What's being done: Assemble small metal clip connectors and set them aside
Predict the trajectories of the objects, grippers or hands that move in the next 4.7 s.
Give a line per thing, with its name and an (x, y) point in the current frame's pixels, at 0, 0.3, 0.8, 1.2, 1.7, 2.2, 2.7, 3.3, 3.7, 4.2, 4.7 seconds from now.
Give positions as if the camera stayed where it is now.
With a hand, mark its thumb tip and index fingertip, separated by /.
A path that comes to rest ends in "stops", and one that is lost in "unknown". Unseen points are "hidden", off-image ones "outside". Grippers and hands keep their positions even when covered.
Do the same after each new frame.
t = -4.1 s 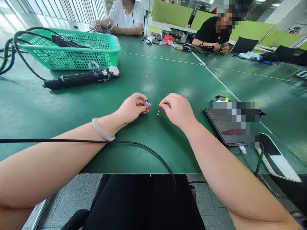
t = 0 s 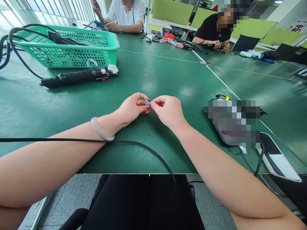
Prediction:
small gray connector body: (146, 102) (147, 102) (148, 102) (149, 103) (148, 103) (147, 102) (149, 101) (145, 103) (138, 102) (100, 102) (66, 102)
left hand: (150, 107)/(149, 101) (150, 106)/(148, 100) (150, 103)/(148, 99) (149, 100)/(147, 101) (149, 101)/(152, 99) (146, 98)/(150, 99) (141, 90)/(148, 95) (145, 100)/(150, 97) (137, 101)/(142, 96) (67, 95)/(66, 94) (69, 96)/(62, 99)
right hand: (152, 103)/(150, 107) (153, 101)/(151, 102) (152, 103)/(150, 102) (153, 104)/(148, 102) (150, 105)/(147, 104) (152, 104)/(148, 102) (154, 103)/(151, 101) (146, 106)/(144, 105) (144, 103)/(145, 100) (155, 95)/(152, 96) (157, 96)/(153, 97)

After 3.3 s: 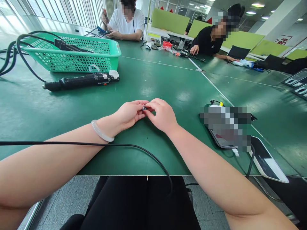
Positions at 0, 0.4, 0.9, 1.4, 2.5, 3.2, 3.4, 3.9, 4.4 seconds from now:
small gray connector body: (144, 108) (137, 107) (102, 106) (68, 105) (69, 106) (104, 104) (113, 104) (125, 101) (138, 98)
left hand: (145, 105)/(149, 103) (137, 106)/(142, 101) (70, 99)/(69, 98) (72, 100)/(64, 103) (76, 103)/(65, 100) (96, 100)/(91, 101) (120, 105)/(118, 105) (143, 94)/(142, 97) (144, 97)/(144, 98)
right hand: (146, 111)/(144, 110) (144, 108)/(145, 106) (154, 101)/(151, 102) (155, 102)/(152, 103) (156, 105)/(152, 104) (155, 106)/(151, 104) (154, 107)/(150, 105) (149, 115)/(146, 111) (139, 119)/(138, 121)

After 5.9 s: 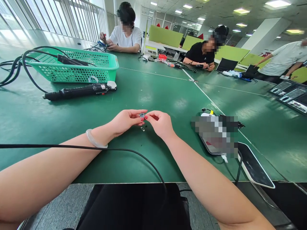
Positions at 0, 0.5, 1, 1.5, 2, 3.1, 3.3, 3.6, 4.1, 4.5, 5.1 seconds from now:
small gray connector body: (142, 116) (142, 117) (136, 110) (138, 115) (139, 115) (142, 120) (142, 121) (142, 122) (142, 121) (142, 116) (137, 114)
left hand: (146, 119)/(147, 111) (146, 122)/(149, 111) (140, 113)/(141, 107) (140, 117)/(142, 112) (142, 117)/(143, 113) (141, 120)/(145, 120) (141, 121)/(146, 121) (141, 121)/(146, 121) (140, 121)/(145, 120) (140, 117)/(144, 114) (137, 115)/(138, 111)
right hand: (146, 115)/(145, 118) (146, 115)/(146, 118) (144, 120)/(143, 119) (145, 121)/(144, 125) (148, 116)/(144, 120) (144, 117)/(143, 120) (143, 118)/(143, 120) (144, 119)/(142, 121) (145, 116)/(141, 120) (146, 113)/(145, 115) (144, 117)/(141, 120)

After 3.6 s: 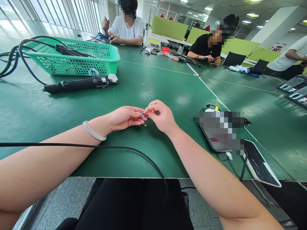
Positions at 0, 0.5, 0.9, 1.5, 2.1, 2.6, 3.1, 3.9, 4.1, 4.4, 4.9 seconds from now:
small gray connector body: (143, 116) (144, 115) (143, 110) (138, 108) (143, 111) stops
small silver metal clip: (145, 125) (145, 125) (145, 125) (145, 125) (145, 125) (145, 125) (145, 125) (145, 125) (145, 125) (143, 123) (145, 114)
tiny black part: (148, 119) (148, 119) (148, 119) (148, 119) (148, 119) (148, 119) (144, 113) hidden hidden hidden hidden
left hand: (142, 115)/(147, 115) (141, 115)/(147, 114) (141, 111)/(145, 108) (138, 109)/(140, 105) (144, 115)/(143, 110) (143, 113)/(141, 109) (143, 114)/(142, 110) (145, 115)/(144, 110) (144, 111)/(142, 108) stops
right hand: (145, 113)/(143, 115) (146, 110)/(143, 114) (148, 107)/(147, 109) (145, 112)/(143, 115) (146, 108)/(141, 111) (150, 118)/(148, 119) (147, 112)/(146, 115) (147, 111)/(146, 115) (147, 111)/(146, 110) (144, 125)/(144, 124) (152, 115)/(145, 114)

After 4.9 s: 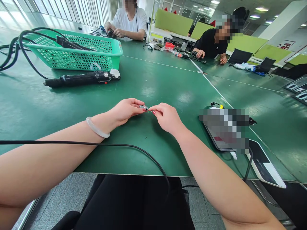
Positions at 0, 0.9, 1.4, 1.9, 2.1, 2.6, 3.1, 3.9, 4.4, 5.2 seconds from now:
left hand: (147, 110)/(144, 104) (150, 115)/(148, 109) (150, 114)/(148, 108) (149, 112)/(147, 107) (148, 112)/(147, 107) (146, 111)/(149, 107) (146, 110)/(149, 107) (144, 104)/(146, 105) (148, 106)/(147, 107) (148, 109)/(145, 110)

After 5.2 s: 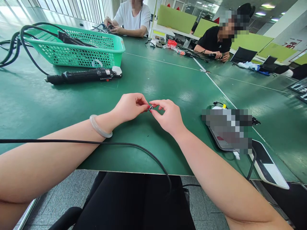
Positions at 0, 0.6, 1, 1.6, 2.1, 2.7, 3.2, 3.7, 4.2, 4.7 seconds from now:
left hand: (150, 107)/(147, 108) (146, 105)/(148, 107) (146, 104)/(148, 107) (147, 105)/(147, 107) (148, 107)/(149, 107) (149, 108)/(149, 107) (149, 106)/(148, 102) (152, 107)/(149, 106) stops

